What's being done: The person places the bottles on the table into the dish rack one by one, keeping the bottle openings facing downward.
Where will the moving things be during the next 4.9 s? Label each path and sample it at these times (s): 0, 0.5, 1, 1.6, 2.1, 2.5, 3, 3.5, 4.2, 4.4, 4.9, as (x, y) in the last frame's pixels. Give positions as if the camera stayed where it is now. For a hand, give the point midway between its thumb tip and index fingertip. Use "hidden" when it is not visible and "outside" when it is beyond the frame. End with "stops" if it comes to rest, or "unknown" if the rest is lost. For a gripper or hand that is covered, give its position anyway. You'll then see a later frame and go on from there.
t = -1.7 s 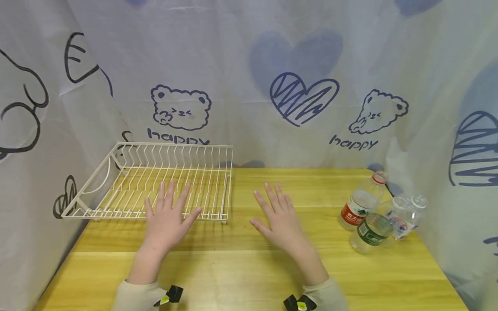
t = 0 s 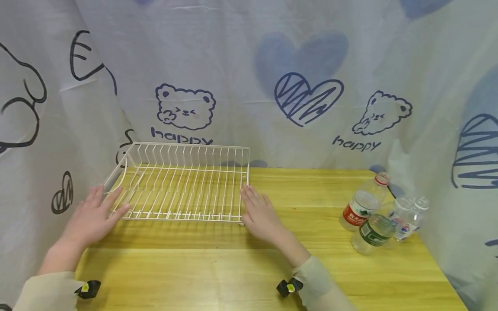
white wire dish rack: (183, 184) (206, 189) (227, 190) (243, 191) (256, 191) stops
left hand: (130, 193) (147, 199) (170, 200) unknown
right hand: (241, 197) (267, 201) (290, 203) unknown

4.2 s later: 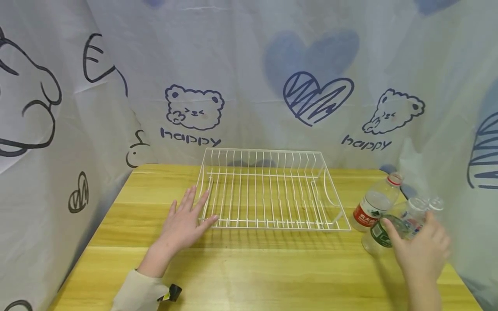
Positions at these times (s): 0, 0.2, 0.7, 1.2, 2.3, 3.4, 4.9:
clear bottle with green label: (391, 230) (391, 230) (390, 230) (388, 230) (369, 204) (305, 198) (286, 209)
right hand: (398, 212) (393, 216) (388, 220) (386, 221) (361, 195) (296, 195) (280, 210)

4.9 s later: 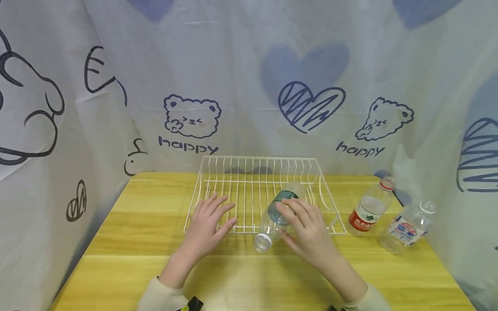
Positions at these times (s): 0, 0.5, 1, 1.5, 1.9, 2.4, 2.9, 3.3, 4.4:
clear bottle with green label: (282, 213) (281, 214) (276, 216) (268, 222) (262, 226) (259, 227) (258, 227) (257, 227) (247, 217)
left hand: (235, 209) (235, 210) (238, 207) (245, 200) (251, 202) (254, 206) (253, 209) (253, 209) (243, 198)
right hand: (276, 214) (275, 216) (270, 220) (265, 226) (258, 231) (254, 235) (253, 236) (254, 235) (262, 210)

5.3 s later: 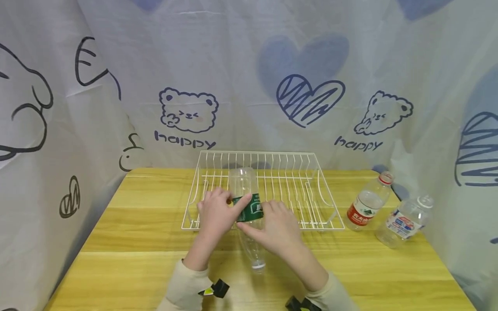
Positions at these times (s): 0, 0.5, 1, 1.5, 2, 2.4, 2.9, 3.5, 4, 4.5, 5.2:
clear bottle with green label: (248, 213) (251, 216) (256, 216) (265, 206) (267, 181) (257, 158) (243, 140) (229, 139) (226, 151) (225, 158) (225, 161)
left hand: (242, 196) (244, 199) (230, 197) (200, 195) (204, 197) (203, 198) unknown
right hand: (249, 214) (250, 215) (255, 214) (262, 206) (263, 180) (254, 159) (240, 143) (228, 141) (224, 153) (222, 161) (223, 162)

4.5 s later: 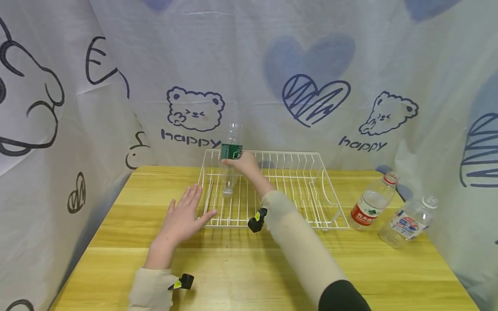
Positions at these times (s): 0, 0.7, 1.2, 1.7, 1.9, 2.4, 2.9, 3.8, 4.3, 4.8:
right hand: (228, 159) (228, 160) (230, 157) (229, 156) (228, 154) (232, 148) (247, 152) (309, 173) (351, 184) (375, 194)

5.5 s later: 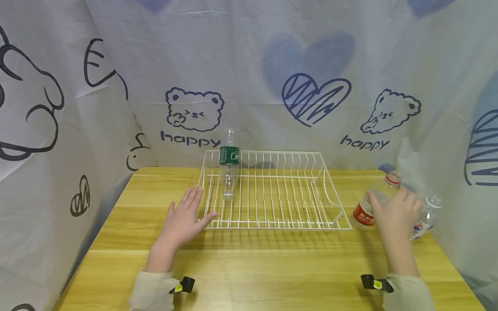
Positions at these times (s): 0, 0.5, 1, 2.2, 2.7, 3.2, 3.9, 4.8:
clear bottle with red and white label: (375, 200) (375, 200) (371, 201) (357, 185) (330, 186) (305, 194) (282, 210) (270, 219)
right hand: (377, 188) (374, 189) (369, 188) (348, 175) (322, 181) (298, 195) (281, 219) (269, 231)

